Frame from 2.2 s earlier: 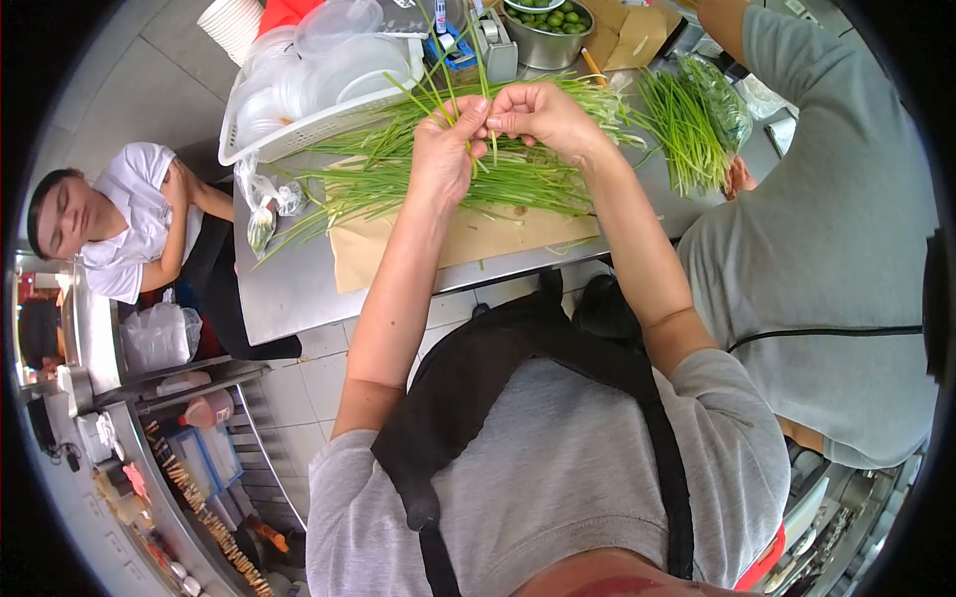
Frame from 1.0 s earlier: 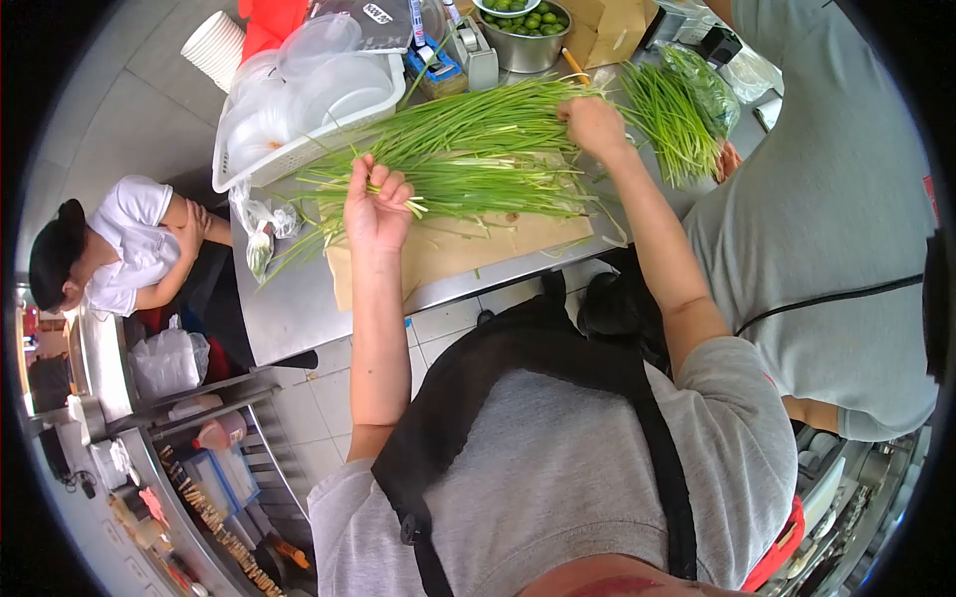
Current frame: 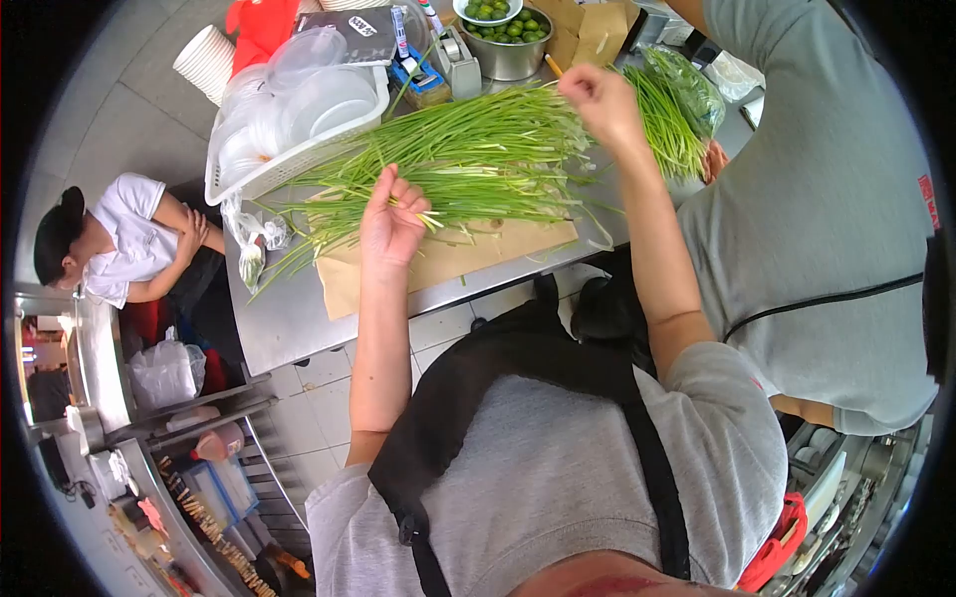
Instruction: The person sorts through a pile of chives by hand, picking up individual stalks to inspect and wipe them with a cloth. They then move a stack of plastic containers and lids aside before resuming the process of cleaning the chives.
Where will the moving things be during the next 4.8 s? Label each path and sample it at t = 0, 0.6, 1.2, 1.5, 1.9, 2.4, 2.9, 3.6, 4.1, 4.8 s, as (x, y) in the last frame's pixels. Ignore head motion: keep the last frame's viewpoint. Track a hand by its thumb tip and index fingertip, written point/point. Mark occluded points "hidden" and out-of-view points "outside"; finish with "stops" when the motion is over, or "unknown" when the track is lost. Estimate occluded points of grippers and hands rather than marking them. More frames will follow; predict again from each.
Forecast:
small bunch of chives: (390, 199) (430, 152) (450, 139) (429, 183) (446, 190) (641, 98) hidden hidden hidden hidden
left hand: (384, 169)/(395, 163) (428, 132)/(446, 119) (488, 183)/(496, 173) (388, 160)/(407, 145) (350, 183)/(393, 159) (325, 182)/(337, 203) (394, 211)/(384, 185) (335, 237)/(348, 232) (384, 227)/(389, 211) (290, 253)/(308, 258)
right hand: (558, 93)/(560, 91) (495, 166)/(489, 172) (451, 156)/(455, 162) (463, 188)/(466, 205) (470, 215)/(471, 227) (634, 100)/(636, 105) (579, 76)/(579, 70) (558, 149)/(548, 145) (554, 151)/(547, 148) outside

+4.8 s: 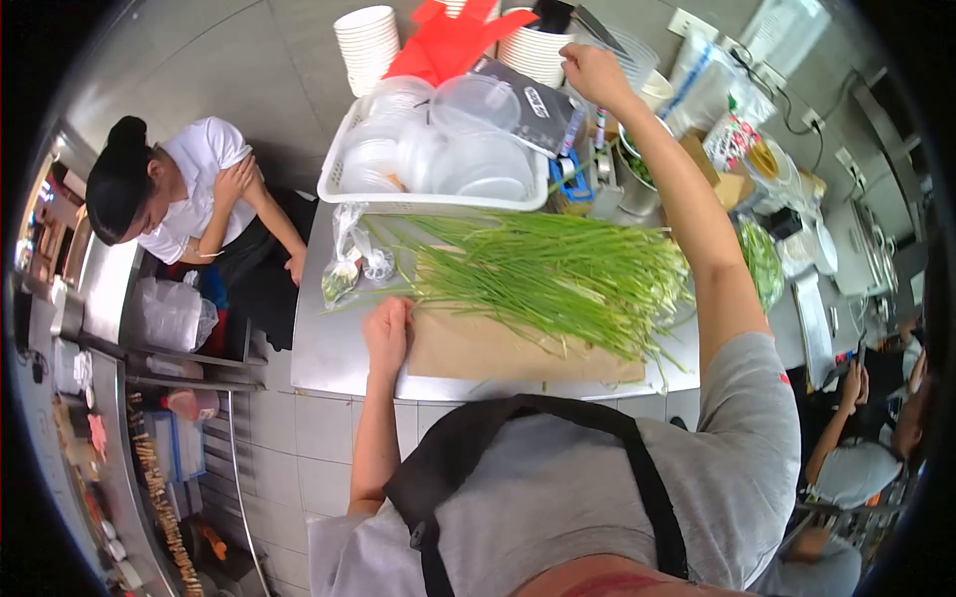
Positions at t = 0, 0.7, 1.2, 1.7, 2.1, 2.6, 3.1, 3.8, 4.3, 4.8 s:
black smartphone: (553, 15) (547, 6) (574, 28) (632, 87) (696, 198) (575, 150) (552, 154) (536, 146) stops
dark notebook with white label: (526, 106) (526, 106) (526, 106) (526, 106) (529, 96) (527, 86) (512, 89) (508, 92) (502, 82) (498, 71)
stack of clear plastic lids: (484, 161) (484, 161) (484, 161) (484, 161) (484, 161) (484, 161) (484, 161) (484, 161) (484, 161) (492, 127)
right hand: (565, 59)/(563, 48) (534, 10)/(540, 7) unknown

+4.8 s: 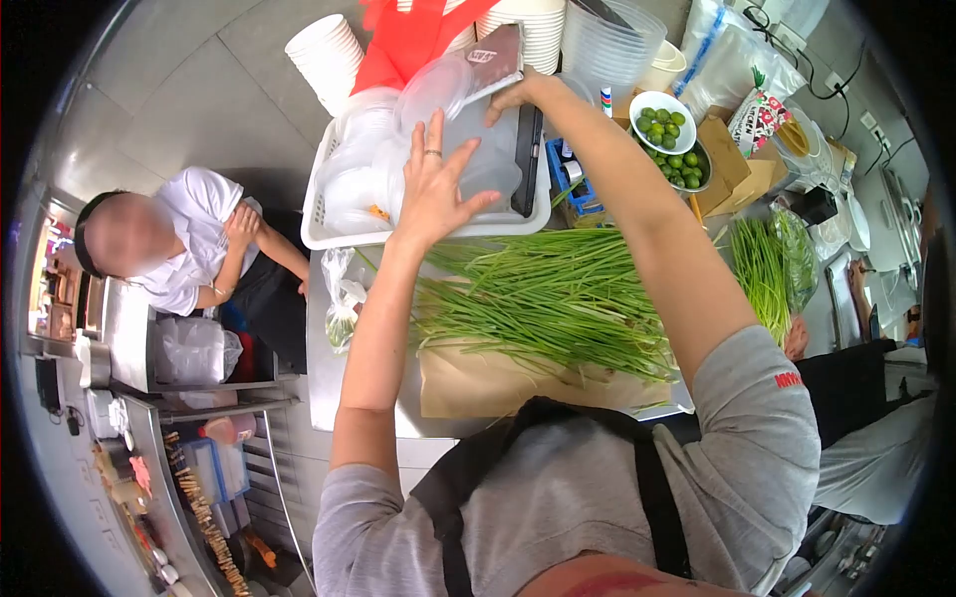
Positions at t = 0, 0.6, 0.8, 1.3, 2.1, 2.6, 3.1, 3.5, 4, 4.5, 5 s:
dark notebook with white label: (478, 67) (435, 47) (433, 54) (431, 62) (463, 75) (455, 67) (453, 81) (463, 86) (446, 83) stops
clear round plastic lid: (435, 90) (435, 90) (435, 90) (358, 151) (389, 120) (399, 134) (404, 126) (391, 118) (376, 125) hidden hidden
stack of clear plastic lids: (481, 134) (472, 107) (469, 106) (463, 98) (474, 112) (482, 113) stops
left hand: (492, 192)/(477, 139) (477, 184)/(459, 134) (461, 174)/(443, 139) (394, 191)/(346, 154) (409, 157)/(404, 126) (393, 175)/(400, 157) (436, 111)/(429, 93) (433, 139)/(393, 102) (426, 197)/(395, 165) unknown
right hand: (491, 125)/(486, 89) (472, 86)/(455, 51) (486, 95)/(458, 58) (491, 84)/(467, 45) (517, 129)/(495, 77) (523, 41)/(519, 32) (533, 47)/(531, 32) (549, 74)/(551, 75) (563, 70)/(562, 66) unknown

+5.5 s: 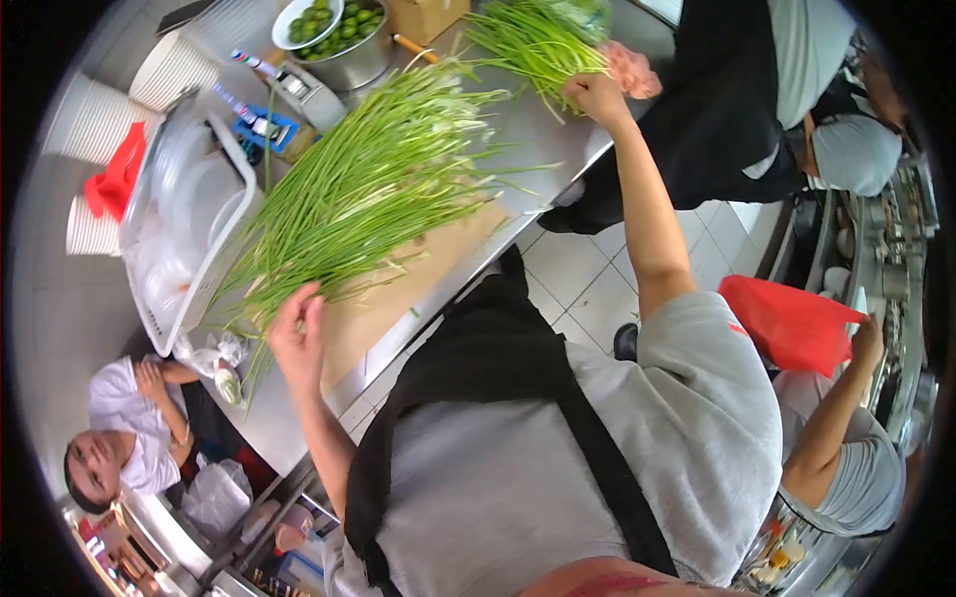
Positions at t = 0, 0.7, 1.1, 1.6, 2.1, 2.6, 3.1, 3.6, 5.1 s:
large pile of chives: (369, 179) (369, 179) (369, 179) (369, 179) (369, 179) (343, 199) (346, 208) (326, 221) (254, 310)
white paper towel: hidden hidden hidden hidden hidden hidden hidden (292, 159) (343, 245)
left hand: (318, 295)/(315, 284) (374, 305)/(348, 264) (385, 319)/(351, 279) (376, 329)/(342, 293) (351, 312)/(330, 288) (374, 271)/(348, 232) (393, 279)/(357, 246) (388, 284)/(354, 254) (352, 270)/(336, 234)
right hand: (569, 85)/(567, 86) (516, 93)/(508, 84) (473, 71)/(456, 51) (427, 109)/(411, 93) (363, 95)/(343, 96) (385, 203)/(363, 207) (342, 162)/(342, 107) (351, 180)/(316, 155) (327, 78)/(323, 72)

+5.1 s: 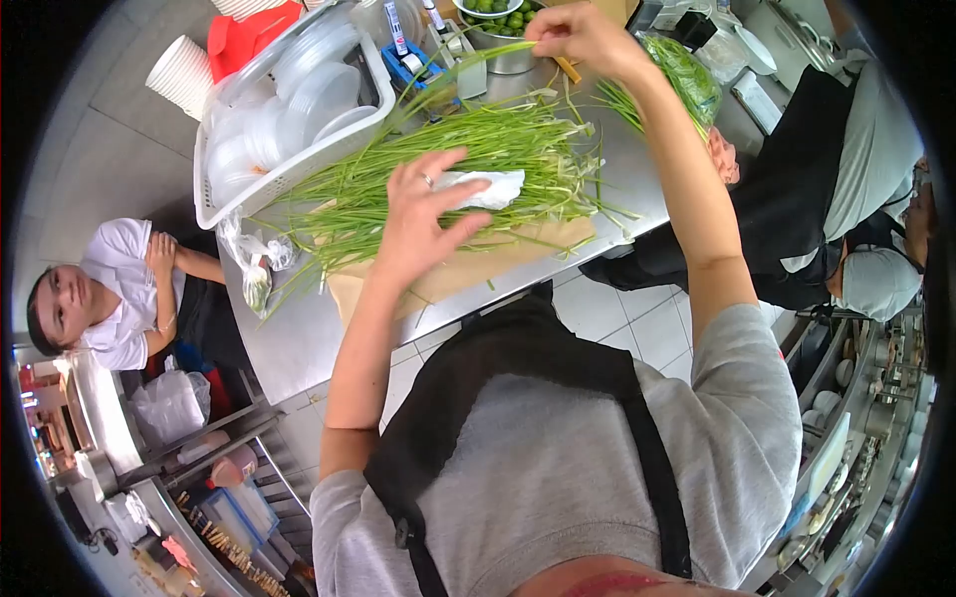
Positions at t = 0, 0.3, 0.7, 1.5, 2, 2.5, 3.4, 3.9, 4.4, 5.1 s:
handful of chive stalks: (485, 55) (463, 82) (470, 103) (348, 160) (384, 173) (389, 172) (436, 143) (444, 144) (485, 141) (410, 168)
left hand: (479, 214)/(481, 176) (484, 94)/(485, 86) (469, 96)/(481, 94) (342, 146)/(348, 138) (376, 146)/(400, 137) (392, 146)/(413, 137) (467, 121)/(489, 111) (482, 135)/(502, 134) (500, 151)/(513, 164) (404, 139)/(428, 137)
right hand: (537, 51)/(533, 44) (505, 119)/(501, 113) (502, 137)/(497, 135) (525, 132)/(515, 123) (527, 94)/(523, 93) (566, 27)/(560, 17) (500, 169)/(508, 167) (506, 135)/(510, 131) (496, 133)/(486, 120) (547, 153)/(535, 109)

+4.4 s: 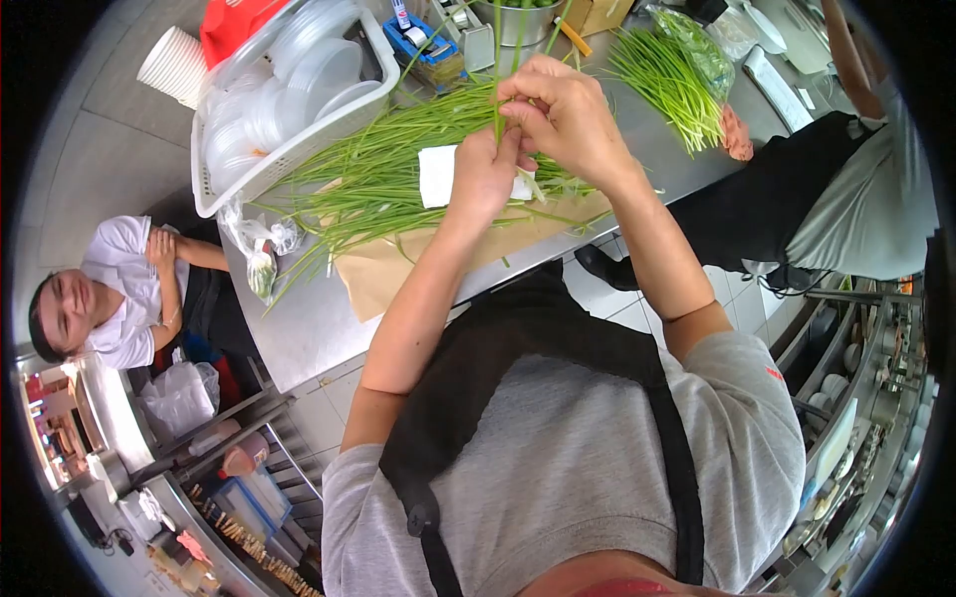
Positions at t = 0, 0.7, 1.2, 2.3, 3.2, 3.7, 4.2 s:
handful of chive stalks: (500, 112) (420, 142) (464, 160) (438, 127) (370, 159) (440, 171) (427, 177)
left hand: (515, 123)/(529, 137) (412, 112)/(438, 109) (452, 127)/(478, 125) (448, 100)/(455, 91) (351, 129)/(373, 122) (457, 149)/(479, 147) (439, 153)/(454, 147)
right hand: (513, 103)/(503, 90) (562, 125)/(550, 81) (589, 130)/(583, 127) (500, 130)/(492, 126) (543, 106)/(530, 103) (573, 137)/(558, 138) (568, 155)/(556, 152)

